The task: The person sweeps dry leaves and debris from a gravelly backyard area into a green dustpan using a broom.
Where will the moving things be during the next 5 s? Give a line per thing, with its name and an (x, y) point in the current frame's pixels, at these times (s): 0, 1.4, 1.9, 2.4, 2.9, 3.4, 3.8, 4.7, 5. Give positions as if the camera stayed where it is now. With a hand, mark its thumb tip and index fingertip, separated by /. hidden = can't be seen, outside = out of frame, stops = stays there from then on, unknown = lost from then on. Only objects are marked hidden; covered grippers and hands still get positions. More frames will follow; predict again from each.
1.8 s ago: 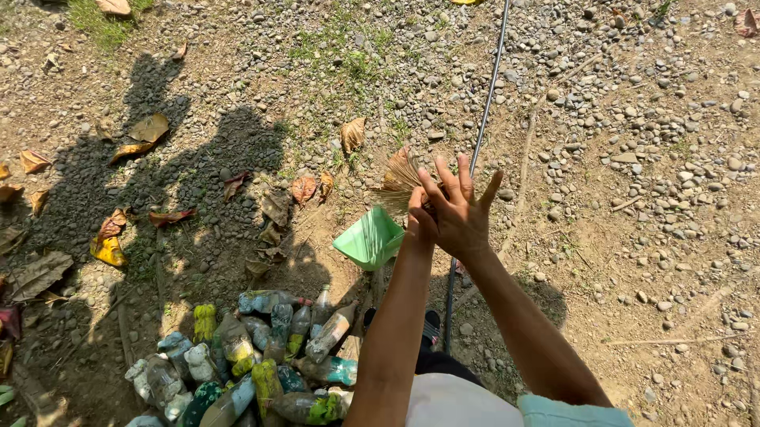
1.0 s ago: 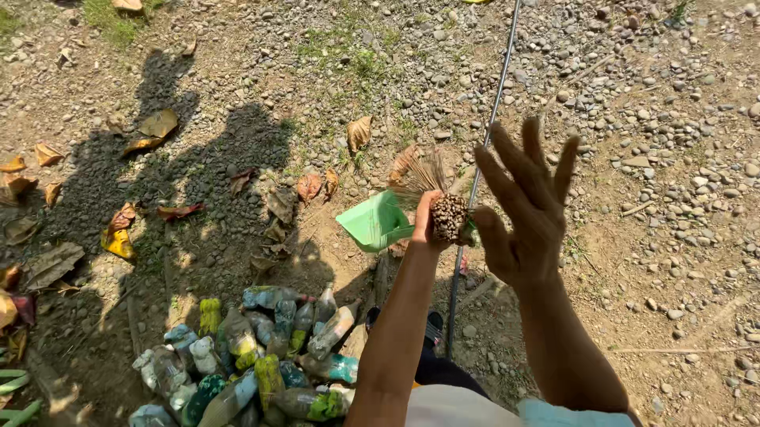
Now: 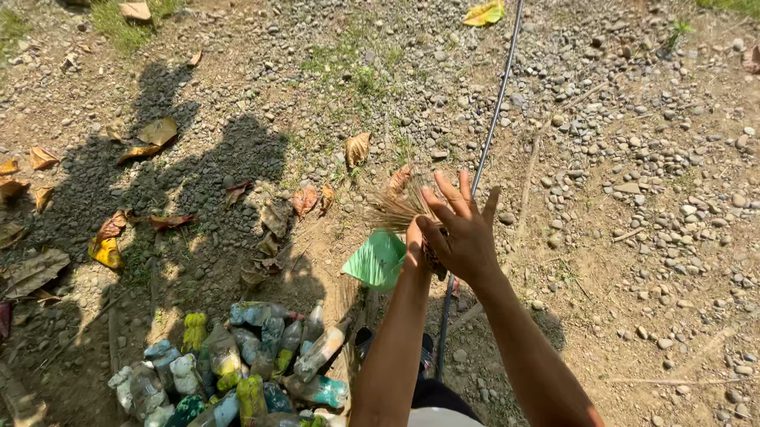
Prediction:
green long-handled dustpan: (376, 260) (381, 241) (379, 232) (376, 249) (380, 234) (373, 211) (367, 177) (388, 192) (393, 191)
stick broom: (401, 208) (422, 192) (438, 204) (438, 211) (447, 218) (435, 269) (461, 300) (463, 248) (447, 286)
left hand: (423, 201)/(437, 208) (436, 185)/(461, 193) (438, 205)/(465, 208) (440, 212)/(465, 221) (416, 264)/(407, 254) (394, 262)/(392, 263) (396, 245)/(395, 249) (409, 270)/(405, 269) (414, 272)/(408, 271)
right hand: (414, 209)/(424, 171) (424, 198)/(444, 169) (457, 201)/(464, 165) (484, 176)/(496, 170) (457, 243)/(456, 241) (425, 281)/(423, 289) (425, 318)/(431, 318) (447, 309)/(451, 307) (432, 303)/(436, 303)

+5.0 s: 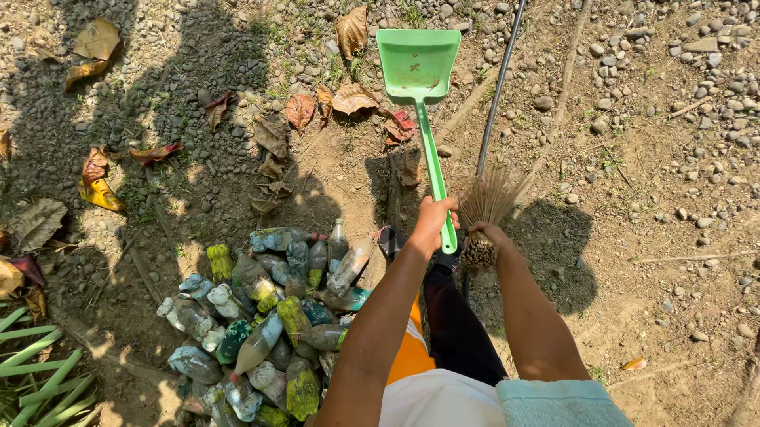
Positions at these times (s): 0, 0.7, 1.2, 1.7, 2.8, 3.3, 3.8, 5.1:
green long-handled dustpan: (419, 101) (420, 103) (424, 89) (414, 64) outside outside outside outside
stick broom: (487, 208) (516, 193) (473, 194) (418, 162) (477, 81) outside (488, 6) (314, 134)
left hand: (454, 203)/(446, 201) (457, 204)/(450, 203) (459, 205)/(452, 201) (450, 182)/(440, 180) (455, 83)/(441, 77) (455, 65)/(439, 63) (479, 53)/(462, 48) (386, 82)/(375, 82)
right hand: (471, 227)/(474, 227) (487, 261)/(512, 258) (465, 263)/(469, 258) (421, 222)/(422, 218) (455, 138)/(480, 126) (511, 73)/(527, 75) (520, 74)/(524, 56) (330, 156)/(332, 167)

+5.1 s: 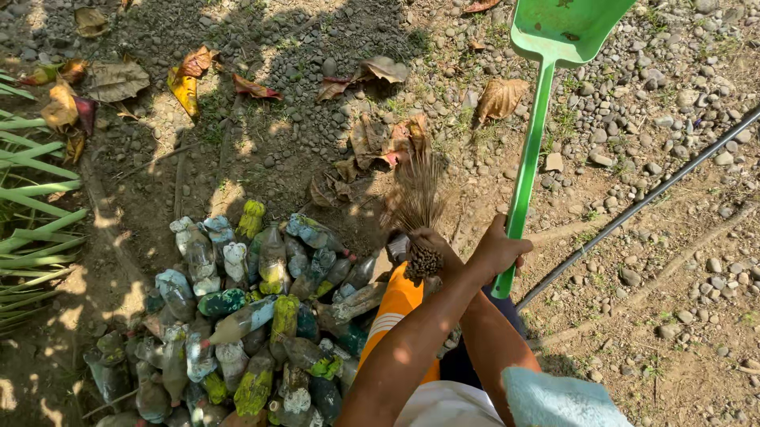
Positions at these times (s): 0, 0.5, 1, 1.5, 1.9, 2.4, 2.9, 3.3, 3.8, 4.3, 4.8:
green long-handled dustpan: (547, 64) (464, 51) (420, 44) (416, 5) outside outside outside outside outside outside outside
stick broom: (418, 204) (382, 166) (338, 165) (378, 131) (537, 127) (559, 88) (530, 49) (642, 67) outside outside outside
ribbed tan dry leaf: (501, 100) (501, 100) (501, 100) (501, 100) (501, 100) outside outside outside outside outside hidden
left hand: (532, 244)/(517, 227) (467, 226)/(456, 209) (441, 211)/(430, 194) (450, 167)/(439, 157) (502, 127)/(489, 116) (543, 124)/(530, 102) (573, 97)/(561, 112) (673, 30)/(663, 37) outside outside outside
right hand: (419, 235)/(413, 243) (390, 220)/(388, 225) (356, 234)/(365, 229) (402, 202)/(404, 201) (490, 183)/(504, 184) (519, 178)/(516, 173) (519, 130)/(518, 133) (585, 97)/(591, 106) (684, 72)/(715, 80) outside outside

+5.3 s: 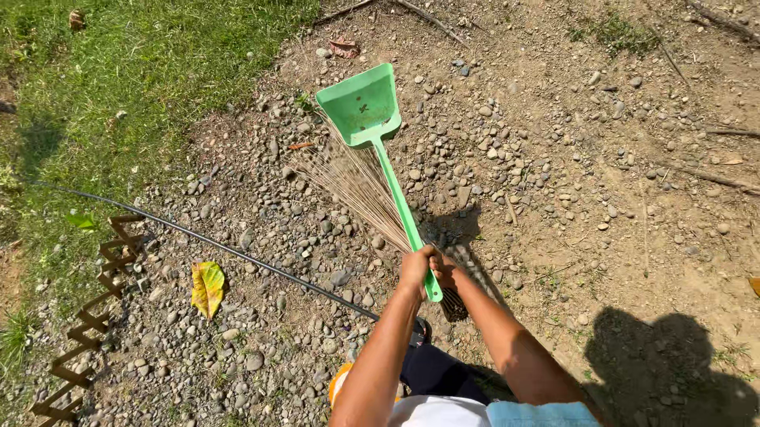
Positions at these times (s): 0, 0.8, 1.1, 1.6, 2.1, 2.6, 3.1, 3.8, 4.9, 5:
green long-handled dustpan: (375, 140) (374, 68) (331, 13) outside outside (249, 10) (198, 58) outside (166, 99) (165, 110)
stick broom: (374, 208) (379, 130) (356, 93) (350, 8) outside (319, 68) (311, 113) (284, 15) (297, 155) (278, 185)
left hand: (434, 246)/(430, 254) (438, 149)/(438, 153) (414, 81)/(415, 87) (373, 10)/(374, 13) outside (351, 7)/(354, 10) (314, 44)/(319, 46) outside (272, 55)/(278, 55) (272, 62)/(281, 62)
right hand: (418, 243)/(420, 255) (429, 162)/(428, 174) (413, 111)/(425, 122) (402, 26)/(402, 12) outside (396, 0)/(378, 5) (367, 38)/(345, 45) (319, 7)/(312, 6) (339, 125)/(333, 129) (333, 137)/(328, 140)

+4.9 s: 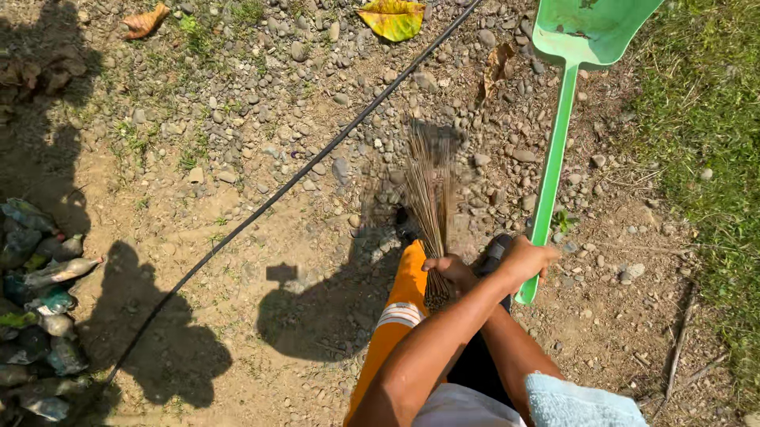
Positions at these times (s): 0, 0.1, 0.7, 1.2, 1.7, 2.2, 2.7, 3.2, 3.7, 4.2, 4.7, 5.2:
green long-handled dustpan: (572, 68) (553, 61) (470, 6) outside outside outside outside outside outside outside outside outside
stick broom: (431, 202) (407, 163) (418, 113) (498, 31) (460, 15) outside outside outside outside outside outside outside
large yellow leaf: (392, 18) (392, 18) (392, 18) (392, 18) (392, 18) outside hidden hidden hidden hidden outside outside
left hand: (552, 250)/(547, 258) (539, 245)/(532, 257) (495, 189)/(492, 199) (535, 107)/(531, 115) (549, 81)/(545, 91) (465, 0)/(462, 13) outside outside outside outside outside outside
right hand: (428, 271)/(440, 258) (420, 256)/(433, 245) (432, 213)/(447, 218) (502, 153)/(522, 154) (506, 128)/(522, 129) (427, 68)/(442, 64) (356, 40)/(367, 28) outside outside outside outside outside

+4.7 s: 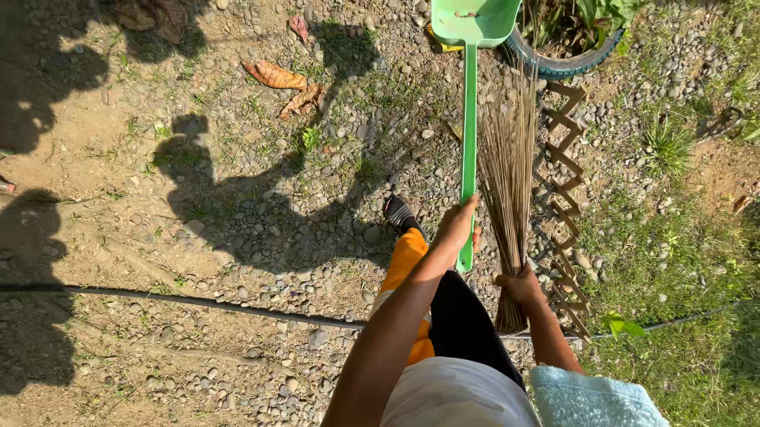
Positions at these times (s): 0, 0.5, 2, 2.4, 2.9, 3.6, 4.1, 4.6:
green long-handled dustpan: (471, 51) (439, 17) outside outside outside outside outside outside
stick broom: (507, 190) (471, 130) outside outside (314, 16) outside outside outside
left hand: (472, 197)/(475, 216) (461, 167)/(459, 174) (414, 8)/(425, 24) outside outside outside outside outside
right hand: (494, 280)/(504, 275) (468, 203)/(466, 206) (450, 76)/(454, 82) (407, 37)/(412, 43) (356, 21)/(363, 30) outside outside outside

